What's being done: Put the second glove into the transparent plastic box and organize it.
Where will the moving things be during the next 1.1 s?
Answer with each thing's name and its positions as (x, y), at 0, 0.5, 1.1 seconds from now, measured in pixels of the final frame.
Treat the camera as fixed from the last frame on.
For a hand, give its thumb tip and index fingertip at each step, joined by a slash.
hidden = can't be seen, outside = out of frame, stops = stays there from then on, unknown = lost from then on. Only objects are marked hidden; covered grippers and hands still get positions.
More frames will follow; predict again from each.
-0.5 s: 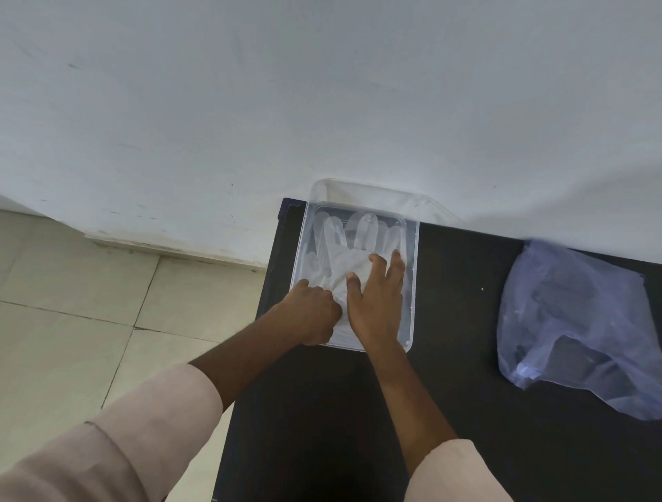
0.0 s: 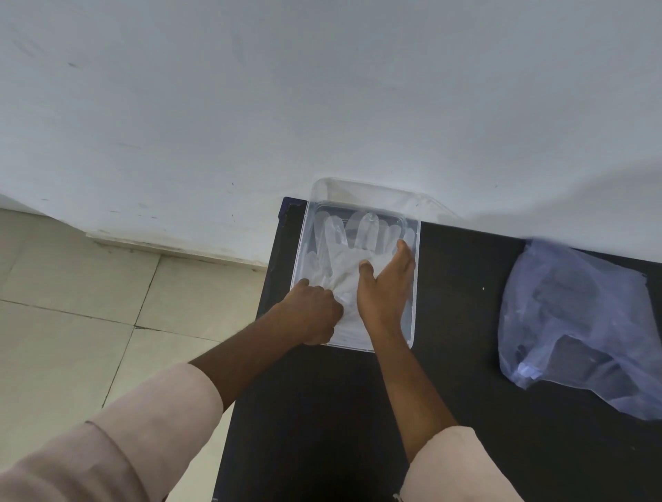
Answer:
right hand: (367, 257)/(402, 237) (360, 265)/(382, 245) (359, 246)/(364, 227)

